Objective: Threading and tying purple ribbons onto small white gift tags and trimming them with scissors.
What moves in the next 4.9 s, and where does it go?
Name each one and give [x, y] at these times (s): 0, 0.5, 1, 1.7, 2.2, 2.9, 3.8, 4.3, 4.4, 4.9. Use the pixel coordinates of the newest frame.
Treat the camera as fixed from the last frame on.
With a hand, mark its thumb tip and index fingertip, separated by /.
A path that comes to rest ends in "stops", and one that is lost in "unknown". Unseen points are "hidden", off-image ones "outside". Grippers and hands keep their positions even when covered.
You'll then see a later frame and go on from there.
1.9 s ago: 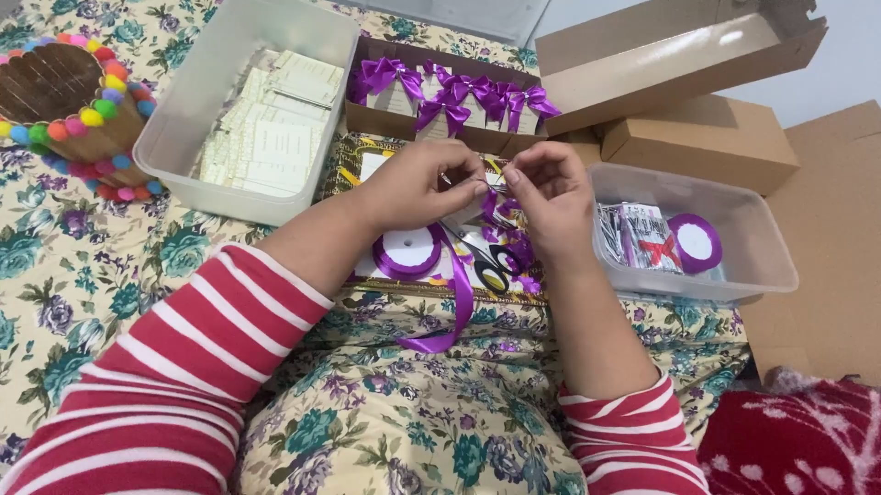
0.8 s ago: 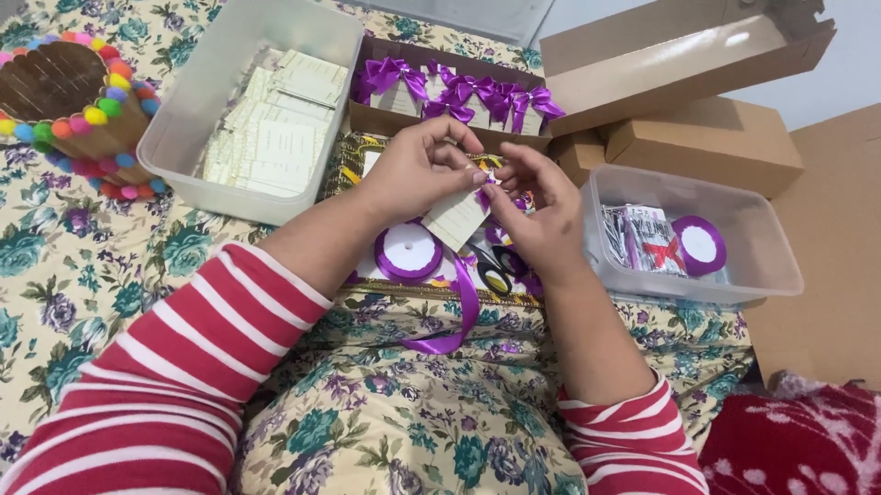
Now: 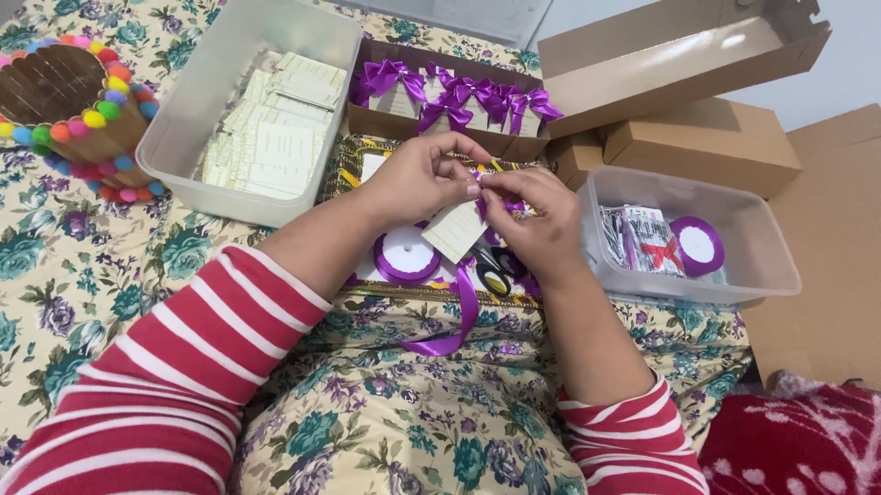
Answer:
left hand: [474, 189]/[486, 161] [468, 190]/[484, 159] [467, 181]/[482, 149] [471, 181]/[484, 150] [469, 177]/[480, 144] [472, 187]/[484, 156] stops
right hand: [485, 187]/[482, 177] [483, 193]/[481, 185] [482, 193]/[478, 183] [484, 186]/[484, 179] [488, 186]/[483, 181] [487, 185]/[489, 184] [485, 194]/[485, 196] [484, 188]/[482, 189] stops

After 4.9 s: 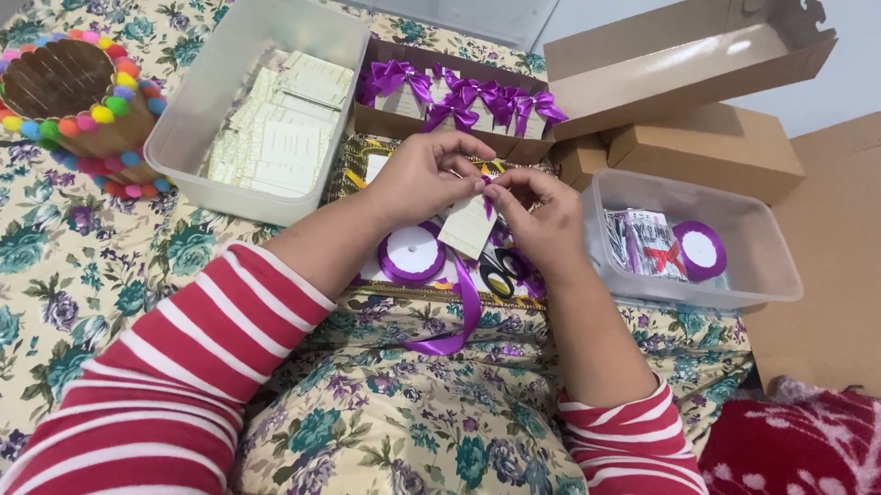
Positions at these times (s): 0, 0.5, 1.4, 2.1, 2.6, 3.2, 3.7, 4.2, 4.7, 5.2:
white gift tag with purple bow: [469, 224] [470, 220] [476, 210] [471, 211] [470, 212] [463, 217] [457, 228] [541, 138] [531, 119] [522, 120]
left hand: [477, 189]/[490, 156] [478, 183]/[492, 152] [478, 192]/[490, 193] [478, 191]/[485, 182] [484, 179]/[499, 158] [470, 156]/[480, 156] [476, 196]/[467, 194] [471, 145]/[475, 152] [477, 184]/[467, 190] [475, 186]/[465, 193]
right hand: [487, 190]/[491, 186] [492, 194]/[498, 179] [495, 193]/[494, 186] [518, 179]/[508, 182] [495, 185]/[495, 183] [495, 195]/[492, 190] [482, 201]/[486, 193] [579, 118]/[575, 112] [552, 92]/[552, 89] [515, 82]/[518, 78]

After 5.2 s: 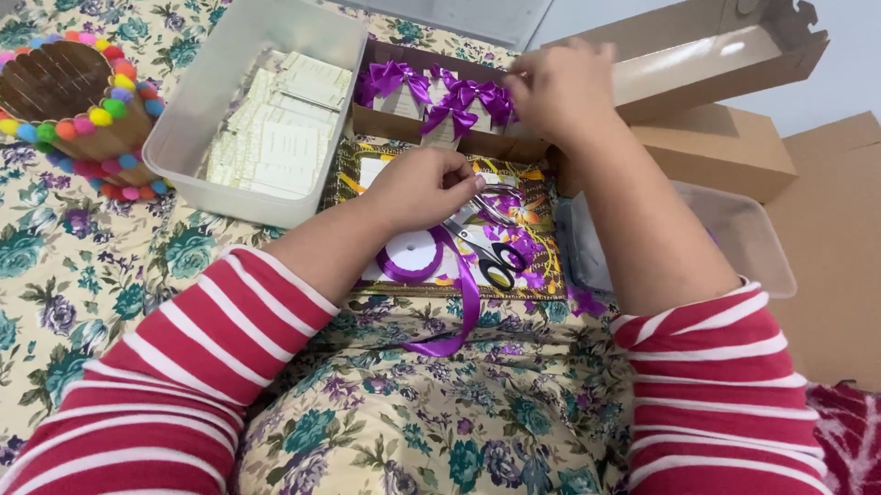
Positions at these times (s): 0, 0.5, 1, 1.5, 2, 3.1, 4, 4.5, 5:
length of purple satin ribbon: [471, 309] [471, 309] [471, 309] [471, 309] [471, 309] [471, 308] [515, 160] [513, 156] [510, 145]
left hand: [476, 184]/[465, 191] [474, 184]/[462, 191] [475, 185]/[462, 191] [474, 185]/[462, 191] [474, 186]/[460, 193] [437, 105]/[467, 152] [475, 124]/[482, 145] [479, 176]/[475, 189] [484, 178]/[485, 195]
right hand: [516, 79]/[519, 75] [519, 75]/[522, 68] [567, 70]/[557, 69] [556, 109]/[556, 105] [540, 111]/[543, 121] [461, 280]/[470, 250] [530, 147]/[526, 130] [548, 160]/[547, 130] [545, 172]/[549, 133]

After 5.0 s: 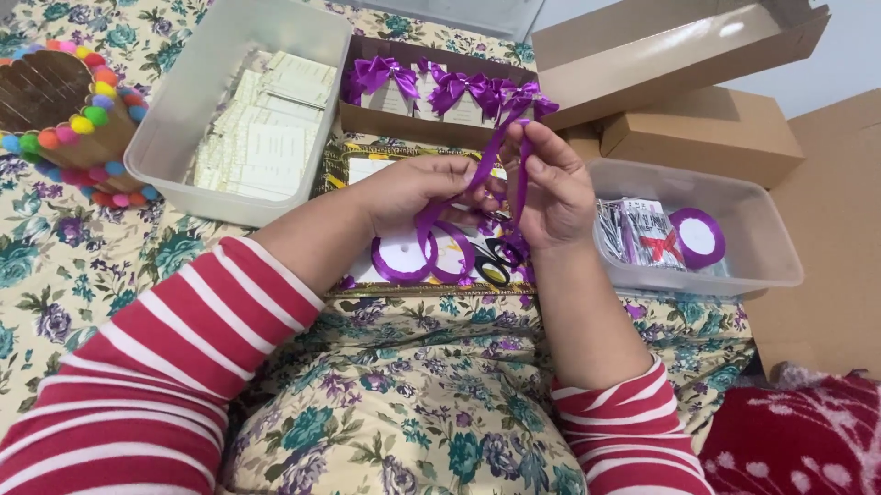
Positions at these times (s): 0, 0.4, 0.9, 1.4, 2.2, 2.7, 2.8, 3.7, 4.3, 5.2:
length of purple satin ribbon: [498, 140] [481, 126] [510, 151] [511, 151] [505, 170] [501, 153] [501, 151] [496, 154] [498, 162] [500, 164]
left hand: [474, 174]/[475, 191] [454, 128]/[467, 173] [474, 169]/[460, 181] [473, 174]/[478, 173] [479, 192]/[483, 156] [484, 166]/[480, 179] [480, 159]/[473, 177] [470, 163]/[472, 166] [475, 185]/[476, 182] [475, 186]/[477, 156]
right hand: [535, 166]/[537, 127] [545, 169]/[499, 111] [551, 154]/[553, 124] [542, 132]/[546, 110] [500, 144]/[502, 132] [519, 132]/[526, 112] [525, 132]/[529, 111] [525, 131]/[524, 117] [529, 134]/[545, 112] [539, 129]/[555, 115]

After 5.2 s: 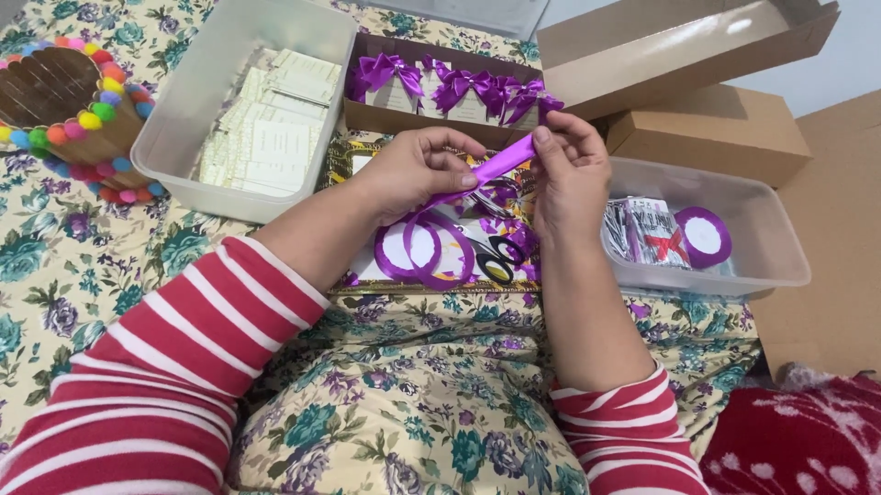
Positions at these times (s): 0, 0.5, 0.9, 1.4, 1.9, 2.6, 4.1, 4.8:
length of purple satin ribbon: [502, 162] [511, 161] [511, 166] [490, 134] [491, 123] [487, 120] [498, 117] [473, 162]
black-handled scissors: [491, 253] [491, 253] [491, 253] [491, 253] [490, 242] [522, 257] [571, 196] [545, 163]
left hand: [476, 184]/[479, 154] [477, 183]/[484, 159] [479, 205]/[490, 188] [470, 177]/[481, 159] [462, 179]/[477, 153] [472, 194]/[482, 151] [480, 206]/[500, 149] [459, 141]/[460, 96]
right hand: [541, 127]/[558, 113] [551, 124]/[564, 115] [547, 126]/[563, 116] [543, 146]/[546, 133] [514, 270]/[510, 246] [519, 292]/[509, 259] [530, 237]/[535, 204] [506, 200]/[523, 174]

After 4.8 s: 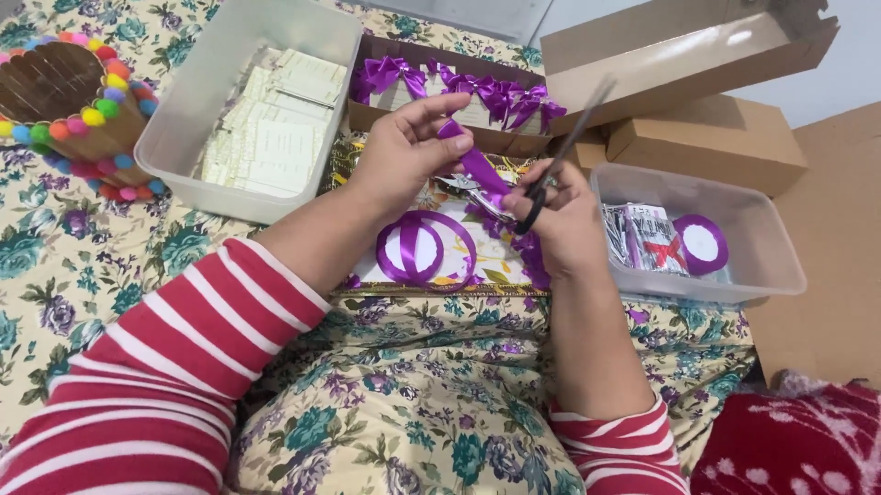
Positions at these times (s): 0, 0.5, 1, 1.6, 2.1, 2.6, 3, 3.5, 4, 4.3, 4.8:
length of purple satin ribbon: [479, 165] [477, 202] [487, 209] [484, 205] [496, 206] [484, 208] [480, 198] [487, 206] [458, 161] [458, 167] [457, 169]
black-handled scissors: [553, 168] [548, 175] [549, 177] [549, 177] [547, 177] [552, 174] [585, 172] [558, 173] [506, 213] stops
left hand: [466, 144]/[467, 98] [468, 158]/[484, 124] [482, 200]/[492, 201] [485, 179]/[487, 175] [492, 196]/[505, 188] [489, 215]/[486, 206] [480, 201]/[475, 208] [483, 214]/[483, 215] [464, 166]/[470, 167] [467, 178]/[471, 177] [467, 181]/[471, 178]
right hand: [511, 203]/[529, 178] [498, 213]/[522, 186] [504, 215]/[525, 189] [506, 214]/[527, 189] [503, 215]/[523, 189] [505, 210]/[527, 188] [519, 197]/[550, 177] [505, 206]/[528, 187] [486, 239]/[484, 209] [485, 251]/[482, 216] [487, 252]/[490, 210]

